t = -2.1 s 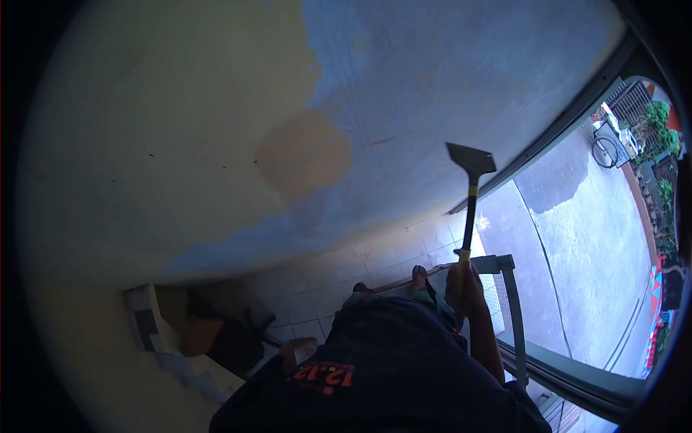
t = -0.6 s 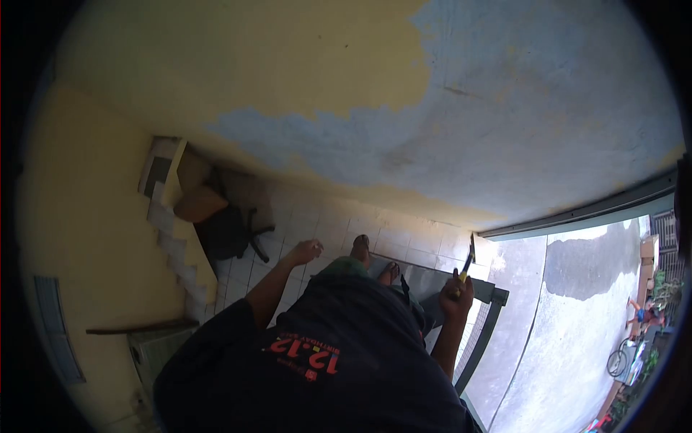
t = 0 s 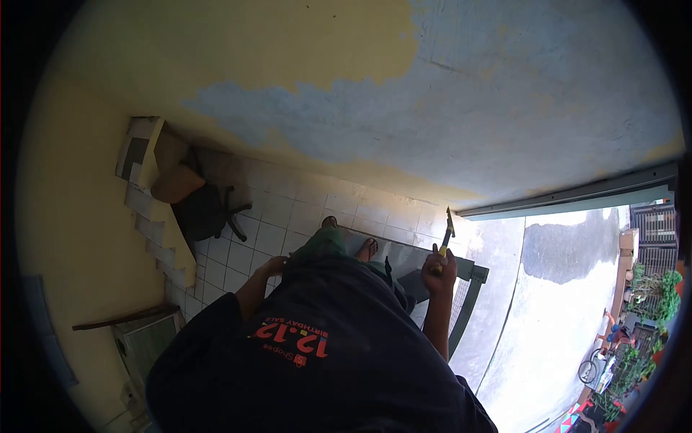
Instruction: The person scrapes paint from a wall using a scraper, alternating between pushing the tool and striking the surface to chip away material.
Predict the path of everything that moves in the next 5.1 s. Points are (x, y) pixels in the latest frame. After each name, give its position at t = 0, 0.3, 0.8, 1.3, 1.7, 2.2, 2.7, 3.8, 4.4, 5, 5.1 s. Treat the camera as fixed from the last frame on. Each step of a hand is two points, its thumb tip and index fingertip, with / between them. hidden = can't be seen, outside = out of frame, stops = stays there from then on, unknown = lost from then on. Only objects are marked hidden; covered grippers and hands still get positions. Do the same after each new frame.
paint scraper with yellow and black handle: (448, 234) (450, 221) (420, 194) (355, 112) (351, 105) (370, 128) (375, 104) (369, 109) (365, 111) stops
left hand: (290, 269)/(290, 262) (292, 244)/(292, 241) (280, 225)/(281, 227) (311, 132)/(322, 136) (353, 103)/(362, 117) (349, 128)/(352, 114) (383, 148)/(376, 141) (394, 136)/(382, 137) (392, 137)/(379, 137) stops
right hand: (449, 249)/(436, 243) (445, 239)/(433, 235) (414, 220)/(404, 219) (355, 172)/(348, 169) (349, 177)/(344, 173) (369, 185)/(357, 187) (380, 170)/(365, 177) (379, 160)/(380, 163) (378, 159)/(380, 162) (372, 162)/(375, 164) (372, 162)/(375, 164)

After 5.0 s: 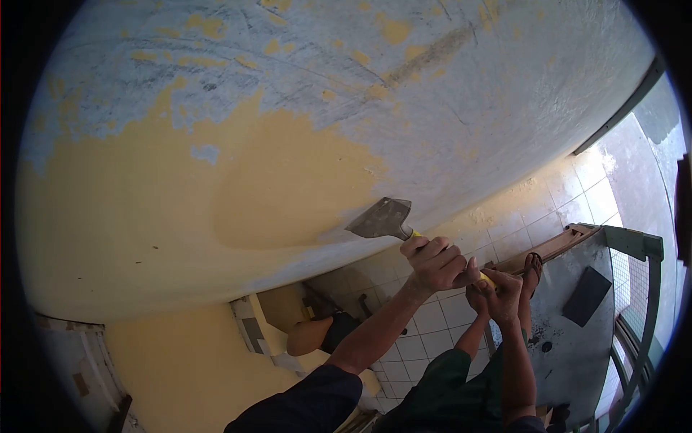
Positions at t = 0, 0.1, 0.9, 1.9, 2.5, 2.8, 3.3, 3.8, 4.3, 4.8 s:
paint scraper with yellow and black handle: (404, 233) (404, 233) (398, 237) (400, 231) (400, 233) (393, 232) (399, 231) (338, 231) (391, 228) (298, 231)
left hand: (471, 256)/(454, 270) (471, 256)/(453, 270) (463, 264)/(444, 278) (476, 264)/(452, 279) (478, 268)/(454, 280) (475, 267)/(450, 279) (483, 269)/(457, 282) (459, 278)/(436, 287) (488, 264)/(462, 278) (443, 281)/(416, 292)
right hand: (475, 282)/(480, 274) (474, 282)/(479, 274) (467, 287)/(471, 282) (472, 286)/(473, 283) (474, 290)/(475, 288) (470, 287)/(471, 285) (473, 295)/(477, 289) (464, 294)/(464, 287) (476, 288)/(475, 287) (450, 295)/(452, 282)

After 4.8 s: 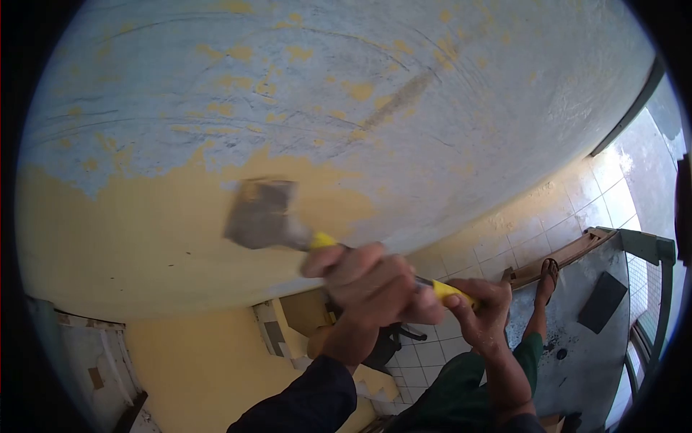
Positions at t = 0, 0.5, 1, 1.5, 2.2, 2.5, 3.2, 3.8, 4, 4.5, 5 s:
paint scraper with yellow and black handle: (306, 238) (397, 232) (359, 239) (392, 239) (372, 243) (381, 247) (378, 247) (376, 231) (339, 233) (368, 239) (368, 261)
left hand: (423, 283)/(404, 293) (480, 277)/(454, 292) (452, 281)/(426, 296) (471, 278)/(448, 290) (460, 280)/(437, 294) (458, 289)/(431, 301) (462, 286)/(440, 298) (472, 276)/(448, 292) (449, 281)/(427, 295) (458, 283)/(436, 297) (453, 316)/(424, 326)
right hand: (441, 298)/(447, 286) (477, 303)/(481, 298) (460, 302)/(462, 297) (476, 302)/(474, 301) (469, 296)/(470, 293) (467, 313)/(469, 309) (474, 311)/(476, 310) (476, 300)/(476, 297) (461, 305)/(462, 298) (462, 305)/(466, 302) (456, 338)/(461, 326)

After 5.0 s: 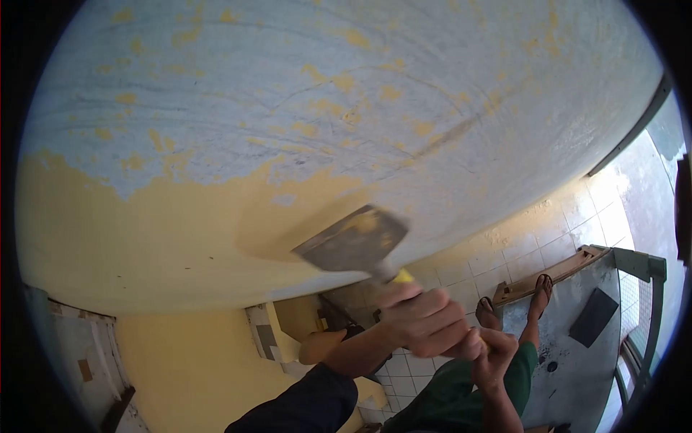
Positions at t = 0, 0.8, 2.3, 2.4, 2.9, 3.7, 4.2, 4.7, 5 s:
paint scraper with yellow and black handle: (388, 272) (287, 253) (398, 255) (398, 254) (389, 261) (346, 259) (337, 266) (366, 254) (365, 254)
left hand: (470, 321)/(442, 331) (406, 315)/(386, 319) (462, 295)/(437, 301) (463, 292)/(438, 300) (455, 301)/(430, 307) (428, 310)/(404, 314) (425, 320)/(397, 324) (447, 302)/(421, 308) (443, 302)/(417, 310)
right hand: (463, 344)/(466, 333) (428, 320)/(434, 309) (458, 311)/(464, 298) (459, 309)/(463, 299) (458, 314)/(459, 316) (432, 327)/(435, 313) (429, 334)/(433, 322) (448, 321)/(447, 314) (443, 323)/(443, 314)

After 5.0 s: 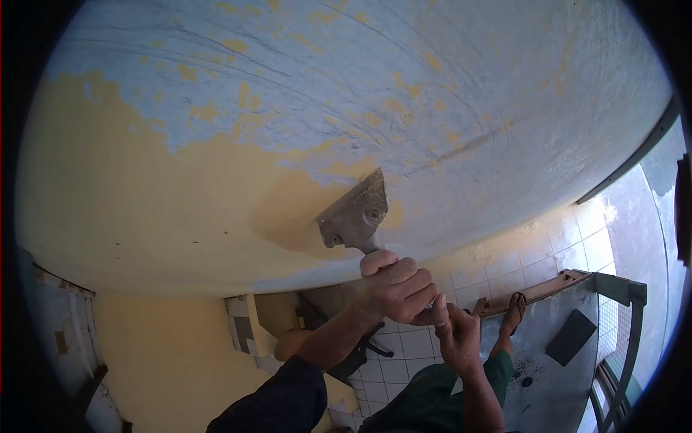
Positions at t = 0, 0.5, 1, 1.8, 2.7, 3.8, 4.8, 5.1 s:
paint scraper with yellow and black handle: (369, 246) (357, 246) (343, 238) (347, 242) (303, 234) (189, 186) (233, 220) (319, 234)
left hand: (441, 292)/(416, 298) (434, 295)/(411, 301) (430, 296)/(405, 303) (433, 288)/(410, 297) (380, 295)/(354, 303) (285, 291)/(260, 310) (372, 348)/(334, 356) (408, 329)/(379, 335)
right hand: (434, 318)/(434, 310) (427, 323)/(428, 314) (425, 323)/(428, 313) (430, 316)/(433, 306) (392, 323)/(396, 312) (339, 323)/(351, 308) (390, 360)/(391, 340) (412, 351)/(406, 343)

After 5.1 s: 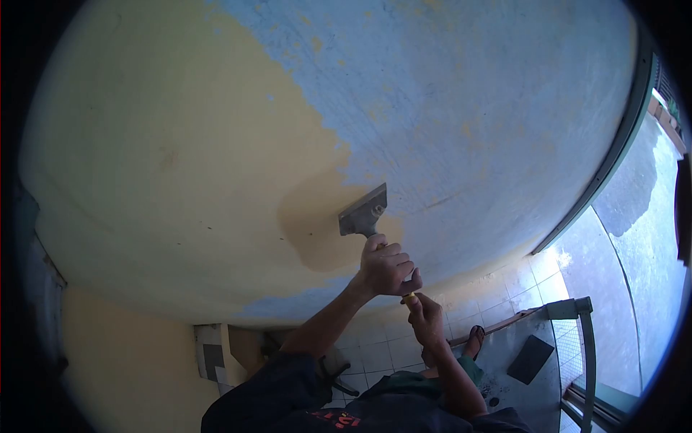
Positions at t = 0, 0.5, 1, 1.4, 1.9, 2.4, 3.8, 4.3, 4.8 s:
paint scraper with yellow and black handle: (370, 232) (365, 220) (370, 225) (360, 233) (354, 225) (350, 224) (321, 203) (352, 238) (349, 218)
left hand: (414, 267)/(400, 273) (415, 264)/(401, 270) (416, 262)/(402, 269) (405, 268)/(392, 274) (400, 266)/(386, 272) (396, 266)/(380, 271) (377, 259)/(359, 265) (398, 289)/(380, 293) (400, 266)/(385, 272)
right hand: (411, 296)/(404, 302) (412, 293)/(404, 298) (411, 293)/(405, 299) (402, 298)/(398, 302) (398, 296)/(391, 302) (394, 296)/(386, 304) (380, 294)/(372, 302) (396, 323)/(387, 319) (410, 305)/(401, 291)

